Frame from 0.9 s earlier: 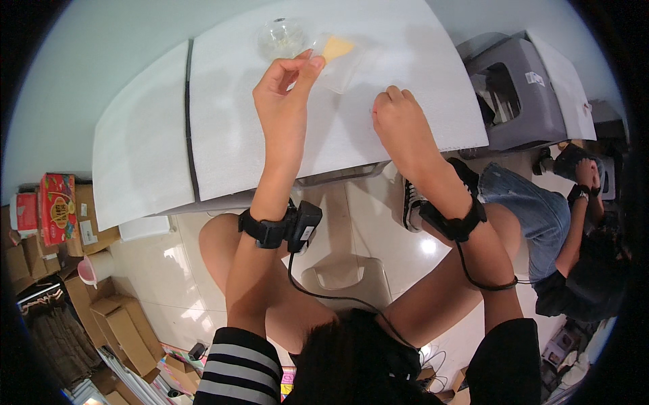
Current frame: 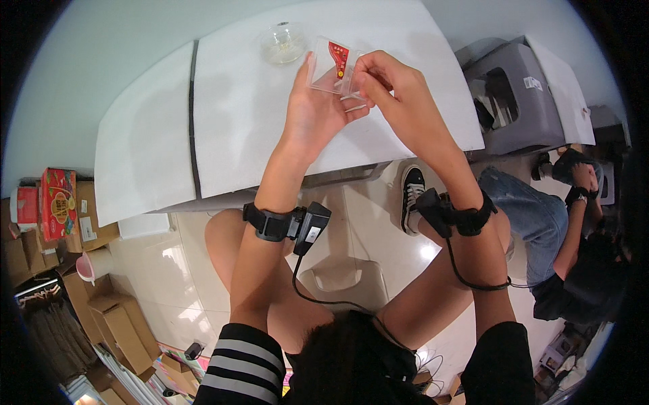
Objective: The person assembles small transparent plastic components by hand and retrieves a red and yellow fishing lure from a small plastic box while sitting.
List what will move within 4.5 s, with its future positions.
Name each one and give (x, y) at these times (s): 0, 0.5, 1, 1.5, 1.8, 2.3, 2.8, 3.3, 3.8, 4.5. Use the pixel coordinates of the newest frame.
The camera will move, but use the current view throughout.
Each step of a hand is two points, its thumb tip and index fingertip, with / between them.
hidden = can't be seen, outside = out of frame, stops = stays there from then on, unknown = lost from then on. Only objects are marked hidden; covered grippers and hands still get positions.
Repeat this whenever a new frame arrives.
small clear plastic box with red label: (336, 69) (353, 72) (372, 65) (362, 53) (357, 46) (357, 47) (352, 50) (353, 66) (357, 71) (360, 70)
left hand: (317, 54)/(361, 66) (322, 51)/(360, 58) (357, 71)/(360, 68) (363, 81)/(361, 73) (358, 75)/(355, 66) (358, 81)/(361, 71) (357, 76)/(352, 61) (374, 85)/(335, 41) (365, 81)/(354, 60) (359, 84)/(355, 62)
right hand: (361, 77)/(360, 78) (382, 64)/(381, 69) (394, 58)/(389, 66) (387, 60)/(381, 71) (387, 62)/(382, 75) (390, 57)/(421, 90) (385, 61)/(411, 92) (391, 69)/(381, 85) (389, 69)/(393, 91) (388, 62)/(388, 91)

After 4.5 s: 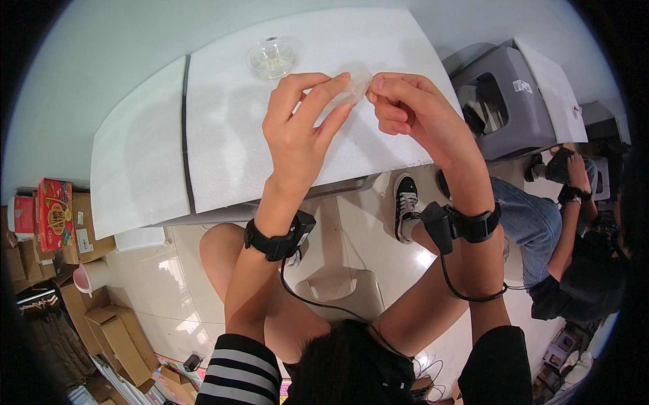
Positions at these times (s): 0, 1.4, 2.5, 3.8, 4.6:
small clear plastic box with red label: (347, 86) (333, 91) (339, 95) (349, 115) (351, 118)
left hand: (346, 100)/(342, 78) (328, 87)/(322, 110) (332, 92)/(322, 112) (344, 111)/(321, 134) (347, 113)/(325, 137)
right hand: (374, 78)/(375, 106) (340, 93)/(342, 89) (357, 70)/(354, 62) (365, 78)/(368, 86) (366, 79)/(368, 93)

